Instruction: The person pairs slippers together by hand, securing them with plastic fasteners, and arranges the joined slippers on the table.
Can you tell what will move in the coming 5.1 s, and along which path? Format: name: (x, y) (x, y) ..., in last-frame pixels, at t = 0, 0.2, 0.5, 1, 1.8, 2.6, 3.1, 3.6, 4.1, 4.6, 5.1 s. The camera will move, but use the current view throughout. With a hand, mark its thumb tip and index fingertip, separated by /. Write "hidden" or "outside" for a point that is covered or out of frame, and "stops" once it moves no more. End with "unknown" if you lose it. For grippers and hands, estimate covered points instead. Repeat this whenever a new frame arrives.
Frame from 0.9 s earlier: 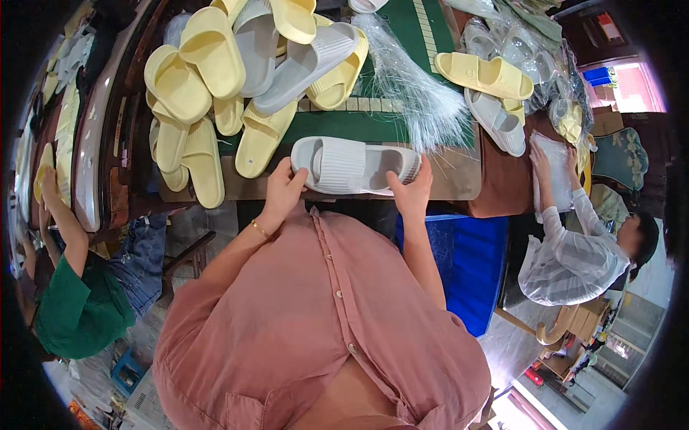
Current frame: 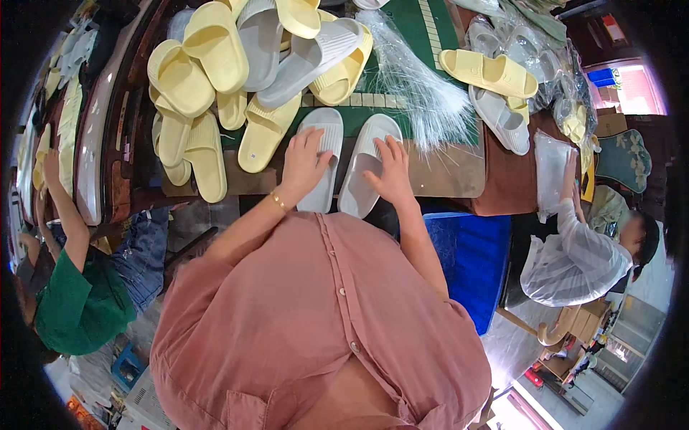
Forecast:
thin clear plastic fastener: hidden hidden hidden hidden (400, 102) (342, 169) (341, 219) (336, 215) (335, 212) (353, 176) (351, 172)
left hand: (330, 155)/(322, 131) (333, 171)/(327, 147) (326, 170)/(325, 146) (323, 170)/(324, 147) (323, 171)/(325, 147) (340, 167)/(346, 169) (320, 208)/(320, 208) (311, 210)/(307, 214) (307, 208)/(305, 210) (328, 175)/(328, 171) (327, 185)/(324, 171)
right hand: (369, 173)/(378, 140) (364, 161)/(371, 141) (382, 113)/(387, 109) (390, 120)/(390, 119) (398, 107)/(399, 102) (350, 180)/(346, 179) (360, 212)/(358, 214) (363, 207)/(360, 211) (365, 206)/(362, 208) (374, 177)/(371, 177) (374, 166)/(368, 165)

